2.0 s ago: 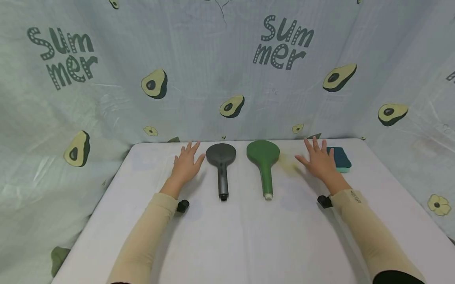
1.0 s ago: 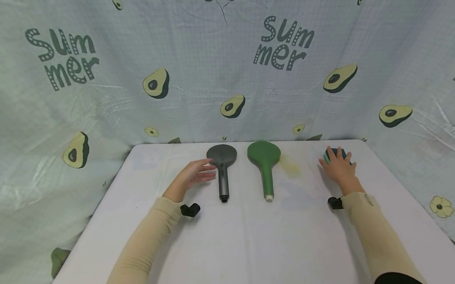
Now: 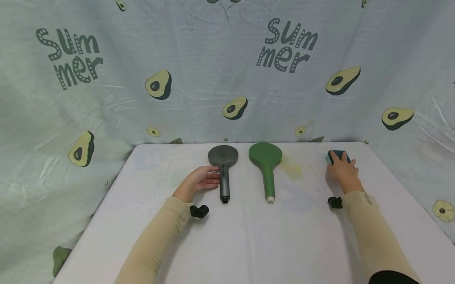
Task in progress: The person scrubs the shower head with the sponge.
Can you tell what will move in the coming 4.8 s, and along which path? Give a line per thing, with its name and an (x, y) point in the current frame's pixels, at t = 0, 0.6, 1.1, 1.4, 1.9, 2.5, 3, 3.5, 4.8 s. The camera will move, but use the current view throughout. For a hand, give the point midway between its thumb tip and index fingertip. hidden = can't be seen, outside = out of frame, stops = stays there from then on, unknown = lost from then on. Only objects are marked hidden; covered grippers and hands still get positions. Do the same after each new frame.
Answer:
gray shower head: (224, 166) (220, 166) (219, 166) (219, 164) (222, 165) (229, 165) (234, 164) (235, 165) (236, 167)
blue and green sponge: (338, 159) (339, 160) (339, 160) (335, 157) (313, 145) (272, 146) (258, 150) (250, 153) (260, 148)
left hand: (216, 170) (217, 172) (217, 173) (216, 171) (218, 173) (224, 175) (229, 175) stops
right hand: (328, 157) (329, 158) (330, 159) (327, 156) (305, 147) (266, 152) (251, 156) (246, 159) (255, 152)

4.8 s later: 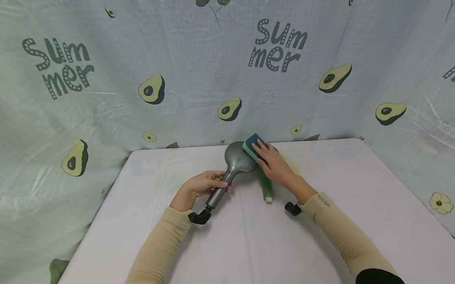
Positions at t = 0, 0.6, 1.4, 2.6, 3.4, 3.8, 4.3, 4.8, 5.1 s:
blue and green sponge: (256, 148) (243, 154) (238, 158) (241, 154) (242, 150) (247, 147) (243, 156) (253, 147) (242, 156)
right hand: (252, 152) (240, 161) (236, 168) (238, 163) (239, 159) (244, 153) (241, 165) (249, 155) (241, 166)

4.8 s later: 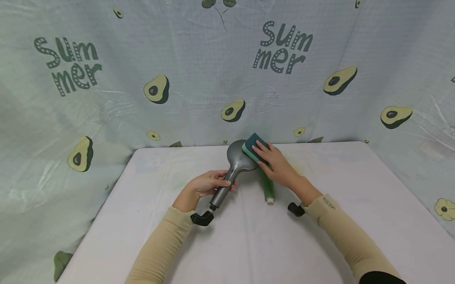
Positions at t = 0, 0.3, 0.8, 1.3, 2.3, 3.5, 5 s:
blue and green sponge: (256, 148) (245, 157) (258, 147) (245, 154) (249, 143) (238, 145) (253, 141)
right hand: (252, 155) (243, 166) (254, 154) (242, 162) (245, 147) (233, 152) (246, 145)

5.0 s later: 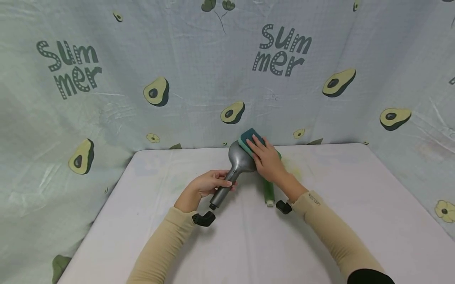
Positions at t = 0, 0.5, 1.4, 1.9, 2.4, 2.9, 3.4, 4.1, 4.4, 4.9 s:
gray shower head: (235, 168) (236, 168) (233, 164) (230, 163) (229, 161) (231, 160) (231, 162) (231, 161) (233, 162) (238, 162)
blue and green sponge: (252, 144) (241, 149) (252, 145) (241, 156) (252, 146) (257, 141) (256, 144) (259, 143) (251, 149) (241, 152)
left hand: (231, 177) (232, 178) (229, 175) (228, 171) (226, 169) (228, 168) (228, 171) (228, 171) (229, 172) (231, 175)
right hand: (246, 148) (236, 157) (248, 153) (241, 168) (249, 159) (252, 154) (254, 156) (254, 154) (248, 160) (238, 163)

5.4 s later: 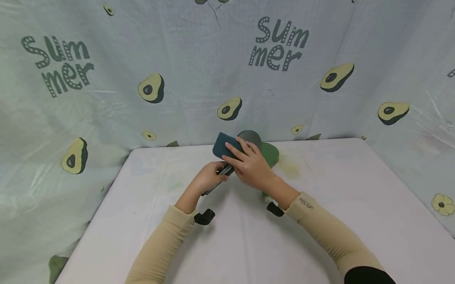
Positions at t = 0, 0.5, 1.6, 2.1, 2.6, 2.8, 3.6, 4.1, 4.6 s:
gray shower head: (236, 163) (236, 161) (234, 161) (233, 160) (232, 160) (230, 161) (218, 157) (217, 156) (226, 160)
blue and green sponge: (228, 148) (228, 149) (258, 132) (260, 132) (252, 139) (253, 139) (262, 139) (262, 139) (257, 140)
left hand: (226, 170) (224, 170) (225, 170) (226, 170) (226, 171) (224, 171) (218, 165) (215, 166) (220, 164)
right hand: (226, 159) (227, 158) (253, 133) (254, 137) (248, 149) (249, 150) (258, 145) (257, 147) (254, 147)

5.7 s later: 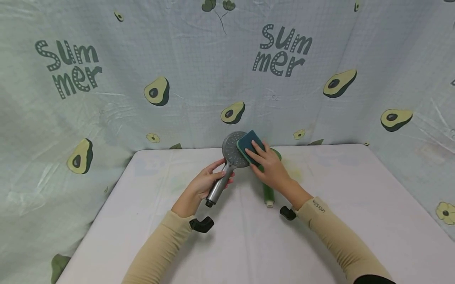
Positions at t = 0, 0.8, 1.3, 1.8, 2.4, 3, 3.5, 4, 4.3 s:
blue and green sponge: (252, 147) (259, 143) (247, 145) (244, 146) (247, 143) (245, 144) (240, 149) (247, 143) (241, 143)
right hand: (245, 158) (251, 151) (241, 155) (240, 156) (240, 153) (241, 155) (238, 160) (242, 152) (237, 154)

